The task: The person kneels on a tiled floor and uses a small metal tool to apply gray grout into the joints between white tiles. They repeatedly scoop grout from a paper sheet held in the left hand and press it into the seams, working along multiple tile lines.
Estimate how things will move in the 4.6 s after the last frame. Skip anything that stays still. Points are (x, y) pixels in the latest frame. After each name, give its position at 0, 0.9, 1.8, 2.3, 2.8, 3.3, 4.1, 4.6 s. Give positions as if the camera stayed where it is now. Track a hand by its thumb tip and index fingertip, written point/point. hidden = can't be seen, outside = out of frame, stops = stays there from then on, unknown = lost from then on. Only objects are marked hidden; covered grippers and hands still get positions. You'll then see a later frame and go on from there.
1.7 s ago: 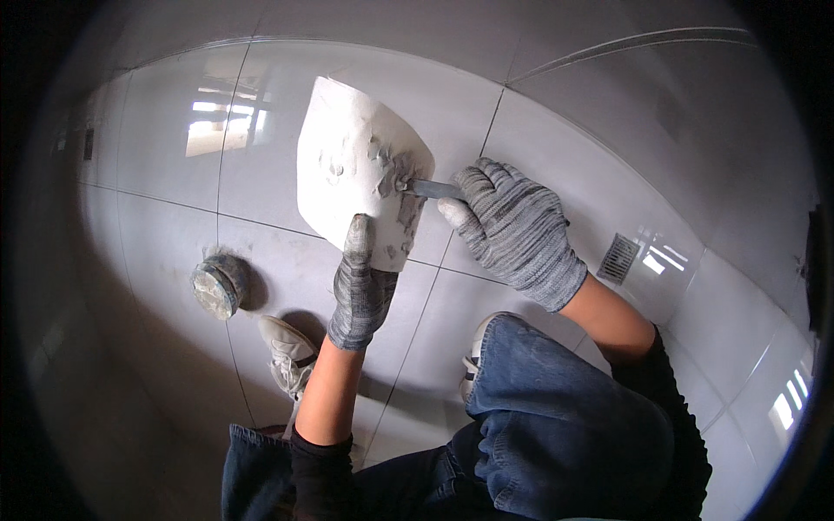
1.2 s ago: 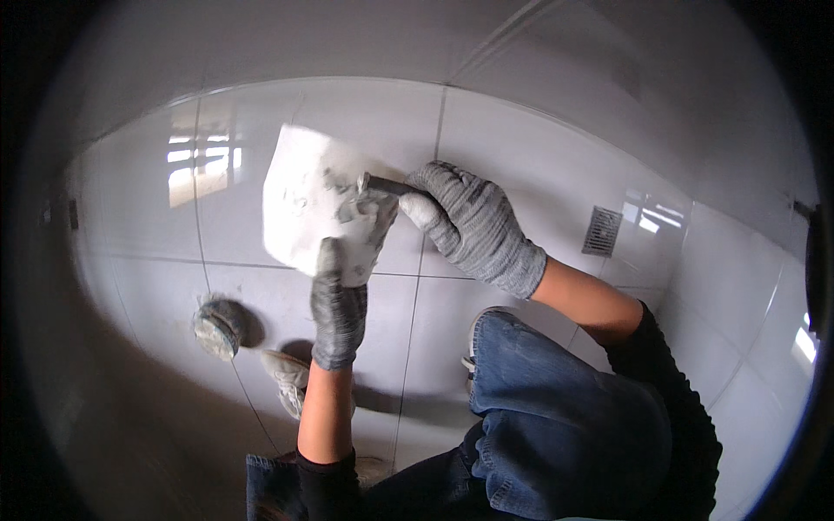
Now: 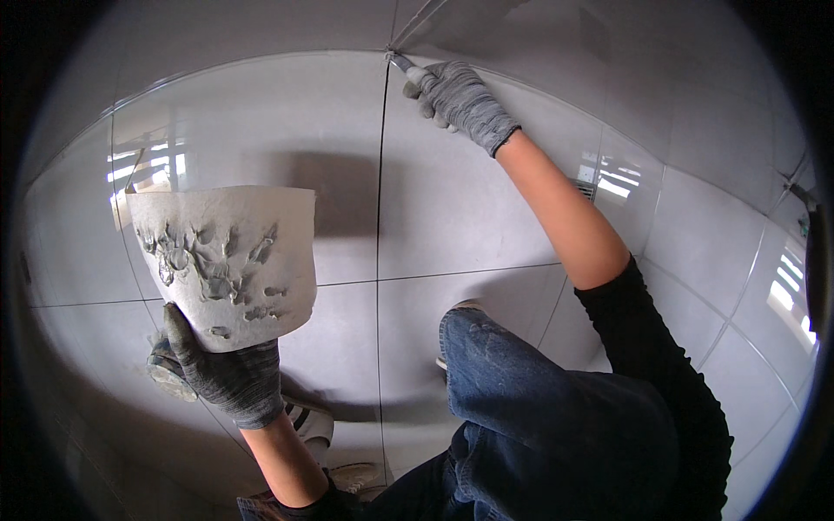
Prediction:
white paper sheet with grout smears: (228, 264) (230, 266) (275, 223) (164, 218) hidden hidden (412, 402) (356, 317)
small metal grout tool: (417, 78) (434, 76) (425, 197) (316, 340) (273, 478) hidden (575, 442) (490, 351)
left hand: (189, 323)/(182, 291) (212, 332)/(178, 299) (206, 274)/(244, 217) (133, 336)/(169, 197) (93, 459)/(42, 279) unknown
right hand: (410, 71)/(409, 98) (431, 76)/(437, 93) (443, 203)/(437, 206) (346, 352)/(360, 394) (309, 501)/(360, 502) unknown

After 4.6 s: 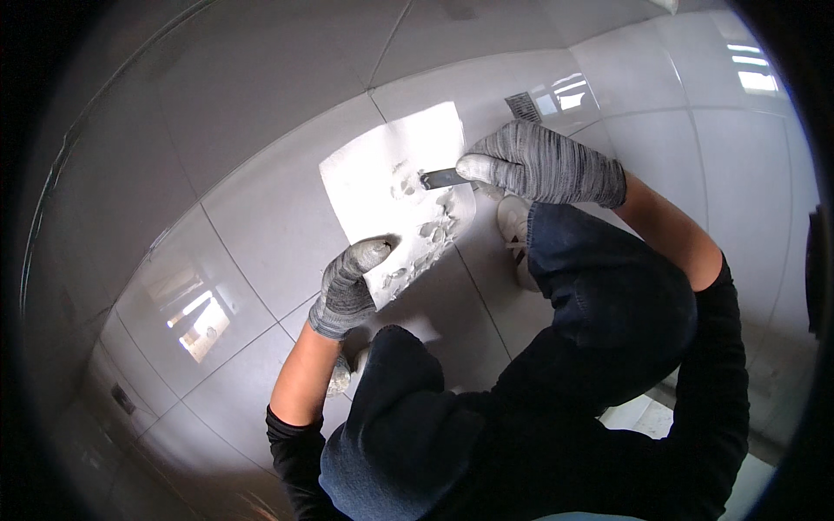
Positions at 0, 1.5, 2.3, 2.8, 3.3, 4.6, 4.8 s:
white paper sheet with grout smears: (401, 198) (279, 282) (283, 283) stops
small metal grout tool: (456, 176) (430, 101) (363, 97) (365, 91) (378, 87) (405, 70) (421, 69)
left hand: (369, 251)/(395, 233) (244, 296)/(261, 275) unknown
right hand: (470, 170)/(473, 175) (433, 97)/(434, 102) (371, 98)/(368, 100) (373, 92)/(371, 94) (387, 87)/(385, 89) (415, 68)/(411, 69) (429, 69)/(425, 69)

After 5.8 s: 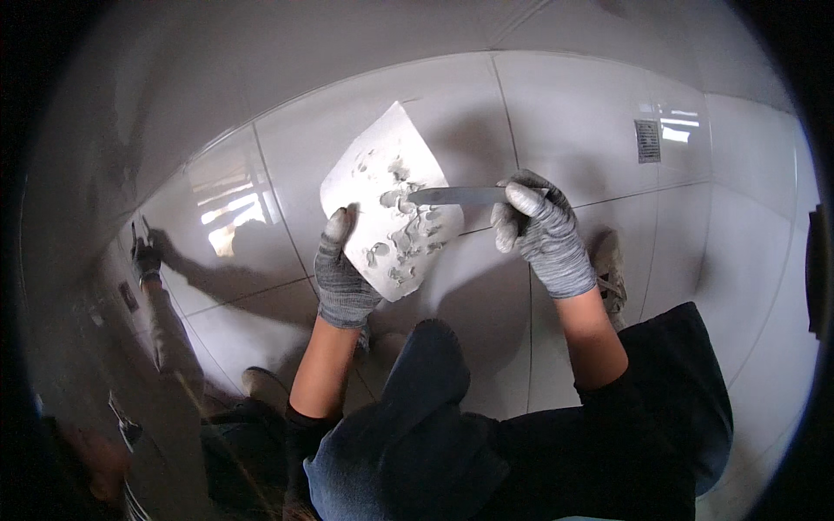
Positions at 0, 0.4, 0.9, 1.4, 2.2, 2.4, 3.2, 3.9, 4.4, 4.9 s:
white paper sheet with grout smears: (392, 204) (411, 218) (355, 212) (380, 202) (381, 277) (411, 273) (459, 243) (458, 253) (514, 190) (538, 184)
small metal grout tool: (489, 195) (489, 195) (535, 141) (457, 187) (558, 116) (526, 100) (525, 103) (533, 102) (604, 153) (595, 186)
left hand: (334, 223)/(379, 188) (350, 220)/(390, 186) (314, 228)/(349, 188) (324, 219)/(371, 184) (337, 288)/(358, 267) (374, 283)/(410, 272) (433, 246)/(443, 248) (434, 255)/(437, 262) (506, 201)/(505, 187) (524, 199)/(530, 184)
right hand: (515, 189)/(500, 188) (517, 186)/(503, 188) (565, 160)/(558, 151) (501, 219)/(478, 207) (557, 116)/(554, 129) (517, 84)/(515, 98) (513, 84)/(508, 98) (524, 84)/(519, 95) (619, 169)/(604, 170) (607, 184)/(602, 195)

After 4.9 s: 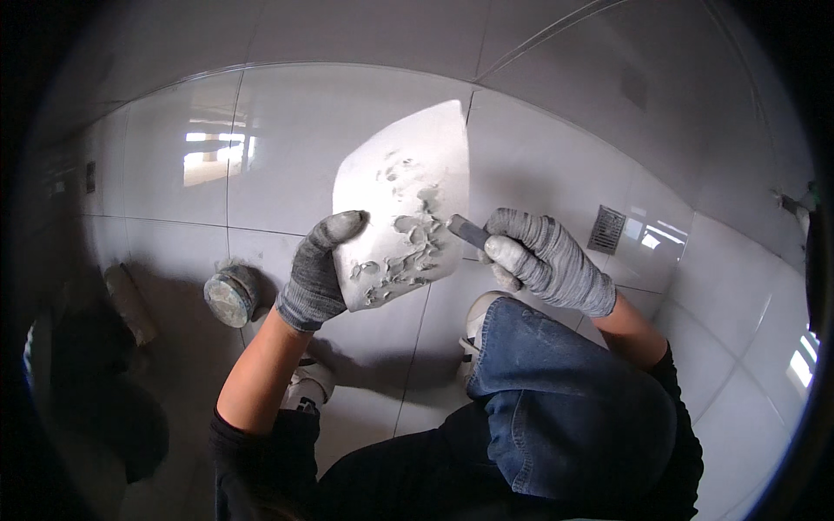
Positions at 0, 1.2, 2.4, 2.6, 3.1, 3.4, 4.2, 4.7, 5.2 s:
white paper sheet with grout smears: (401, 208) (425, 213) (440, 246) (439, 246) (387, 233) (364, 229) (371, 228) (355, 223) (349, 228)
small metal grout tool: (480, 238) (475, 198) (468, 225) (467, 226) (511, 173) (495, 155) (493, 180) (504, 225) (503, 211)
left hand: (354, 218)/(407, 207) (402, 285)/(402, 240) (417, 274)/(428, 265) (422, 275)/(433, 266) (380, 286)/(382, 261) (332, 245)/(366, 229) (335, 203)/(366, 204) (327, 184)/(359, 190) (330, 187)/(358, 194)
right hand: (493, 241)/(490, 253) (491, 209)/(490, 180) (497, 248)/(483, 224) (493, 252)/(481, 226) (521, 175)/(519, 176) (497, 165)/(488, 167) (495, 186)/(485, 191) (516, 219)/(500, 219) (518, 202)/(505, 200)

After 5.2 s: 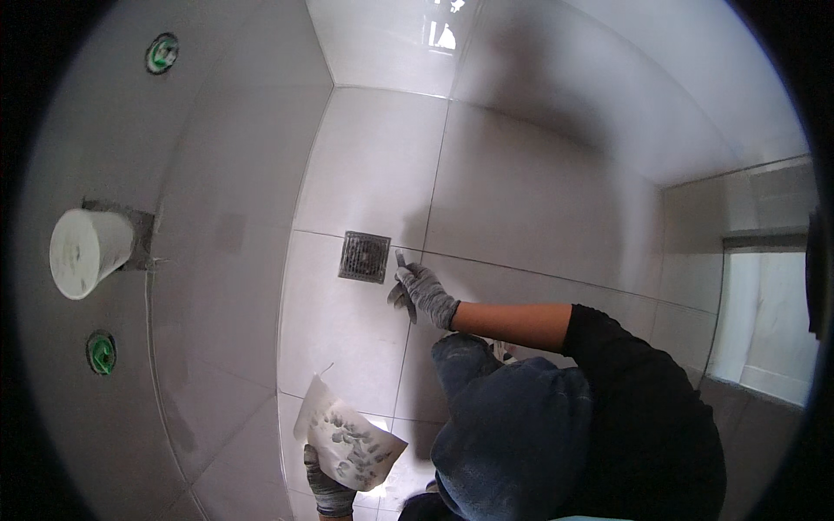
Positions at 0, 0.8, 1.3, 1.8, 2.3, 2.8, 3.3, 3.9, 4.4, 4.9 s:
white paper sheet with grout smears: (347, 440) (352, 432) (364, 430) (385, 447) (386, 453) (407, 448) (409, 439) (412, 440) (394, 434) (402, 449)
small metal grout tool: (405, 284) (505, 192) (508, 189) (510, 183) (509, 165) (480, 130) (481, 125) (484, 120) (490, 94) (387, 133)
left hand: (306, 447)/(331, 421) (298, 431)/(325, 411) (305, 423)/(329, 404) (325, 455)/(344, 426) (346, 456)/(356, 428) (364, 445)/(371, 424) (357, 413)/(371, 400) (354, 402)/(371, 395) (360, 458)/(396, 433) (393, 484)/(391, 443)
right hand: (399, 268)/(396, 279) (502, 192)/(502, 202) (505, 192)/(506, 198) (508, 187)/(509, 191) (506, 168)/(509, 172) (480, 134)/(482, 148) (480, 127)/(483, 142) (482, 126)/(487, 137) (491, 114)/(486, 116) (398, 135)/(421, 138)

